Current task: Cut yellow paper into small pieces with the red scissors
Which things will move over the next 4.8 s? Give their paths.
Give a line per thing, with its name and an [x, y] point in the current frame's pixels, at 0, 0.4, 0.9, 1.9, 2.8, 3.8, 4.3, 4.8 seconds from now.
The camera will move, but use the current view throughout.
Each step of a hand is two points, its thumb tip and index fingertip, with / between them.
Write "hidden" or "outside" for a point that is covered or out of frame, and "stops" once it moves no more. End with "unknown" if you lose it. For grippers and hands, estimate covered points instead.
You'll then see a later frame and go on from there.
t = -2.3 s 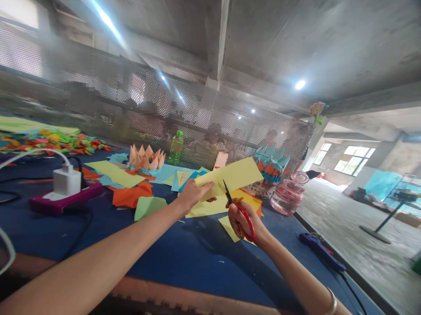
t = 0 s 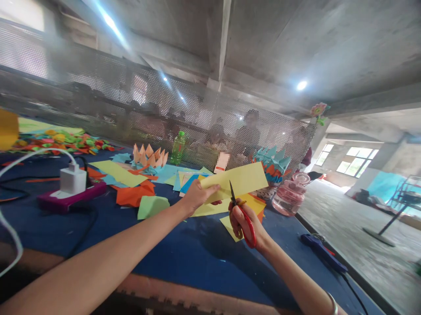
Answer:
yellow paper strip: [234, 181] [236, 183] [231, 185] [224, 188] [229, 190] [224, 191] [233, 190] [232, 190]
left hand: [224, 186]/[223, 187] [226, 188]/[225, 188] [225, 188]/[224, 188] [226, 189]/[225, 189] [230, 193]/[228, 189] stops

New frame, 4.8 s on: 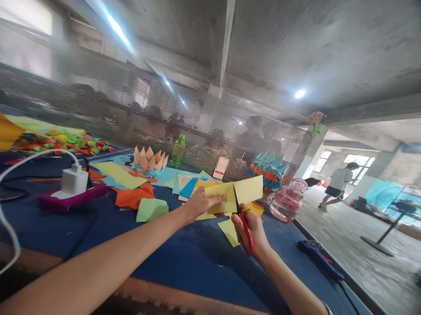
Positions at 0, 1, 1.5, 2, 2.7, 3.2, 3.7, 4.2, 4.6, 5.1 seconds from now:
red-handled scissors: hidden [244, 226] hidden hidden [280, 246] stops
yellow paper strip: [231, 194] [225, 200] [225, 200] [222, 202] [218, 201] [217, 199] [218, 202] [214, 199] [215, 198] [219, 194]
small yellow paper piece: hidden hidden hidden [244, 250] [244, 250] [249, 252] [246, 211] [245, 224] [249, 233] [247, 193]
left hand: [232, 198]/[230, 190] [233, 203]/[233, 199] [233, 204]/[233, 200] [232, 203]/[231, 200] [228, 200]/[224, 201] [227, 200]/[222, 197] [229, 208]/[227, 200] [224, 201]/[218, 201] [222, 201]/[219, 200] [225, 199]/[222, 193]

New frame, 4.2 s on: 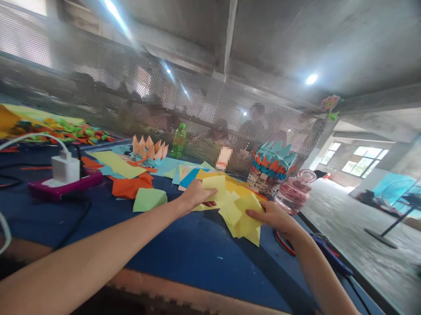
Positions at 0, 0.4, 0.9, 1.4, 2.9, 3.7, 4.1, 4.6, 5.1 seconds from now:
yellow paper strip: [214, 189] [215, 189] [219, 184] [227, 185] [229, 189] stops
small yellow paper piece: [247, 218] [251, 228] [251, 182] [242, 187] hidden hidden hidden hidden hidden
left hand: [224, 191]/[219, 191] [222, 192]/[219, 191] [225, 190]/[223, 184] [226, 188]/[224, 181] [227, 187]/[222, 189] stops
right hand: [245, 211]/[245, 213] [251, 225]/[255, 219] [251, 182]/[251, 183] [237, 187]/[236, 184] [234, 193]/[234, 190] stops

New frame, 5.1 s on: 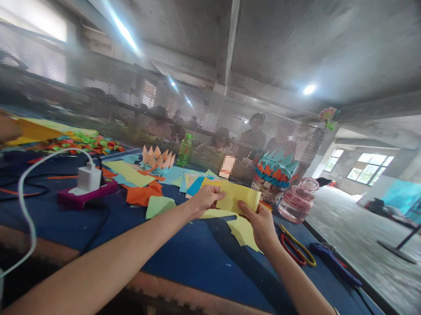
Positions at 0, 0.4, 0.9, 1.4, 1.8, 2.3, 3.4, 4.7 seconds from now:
right hand: [239, 202]/[240, 199] [239, 202]/[239, 199] [237, 204]/[235, 202] [234, 207]/[232, 205] [234, 207]/[232, 204] [235, 204]/[234, 204] [235, 206]/[233, 208] [242, 203]/[240, 206]

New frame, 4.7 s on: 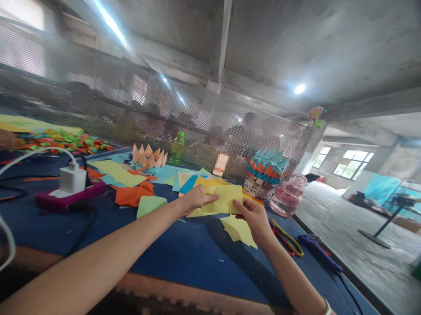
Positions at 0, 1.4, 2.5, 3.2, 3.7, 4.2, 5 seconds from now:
red-handled scissors: [285, 239] [228, 208] [229, 214] stops
yellow paper strip: [222, 199] [202, 172] [213, 181] [213, 181] [213, 181] [214, 182] [217, 188]
left hand: [225, 198]/[225, 195] [203, 172]/[201, 172] [215, 181]/[214, 180] [217, 181]/[214, 181] [216, 181]/[214, 181] [216, 182]/[216, 181] [221, 187]/[219, 186]
right hand: [234, 200]/[232, 203] [224, 197]/[221, 204] [225, 202]/[221, 207] [223, 203]/[222, 210] [222, 203]/[223, 210] [222, 204]/[224, 212] [224, 202]/[227, 221]

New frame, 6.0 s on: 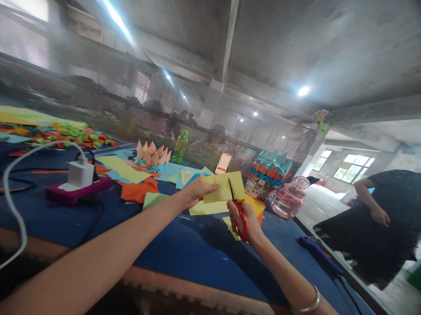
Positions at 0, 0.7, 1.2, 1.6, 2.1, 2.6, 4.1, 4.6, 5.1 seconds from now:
red-handled scissors: [238, 215] [239, 216] [239, 216] [240, 215] [240, 215] [241, 216] [244, 223] [244, 215] [242, 212]
yellow paper strip: [222, 187] [223, 190] [223, 191] [223, 190] [223, 194] [222, 195] [224, 217] stops
left hand: [226, 187]/[223, 186] [227, 190]/[225, 187] [228, 191]/[226, 186] [228, 191]/[226, 187] [230, 194]/[228, 190] [229, 195]/[228, 189] [227, 189]/[225, 191] unknown

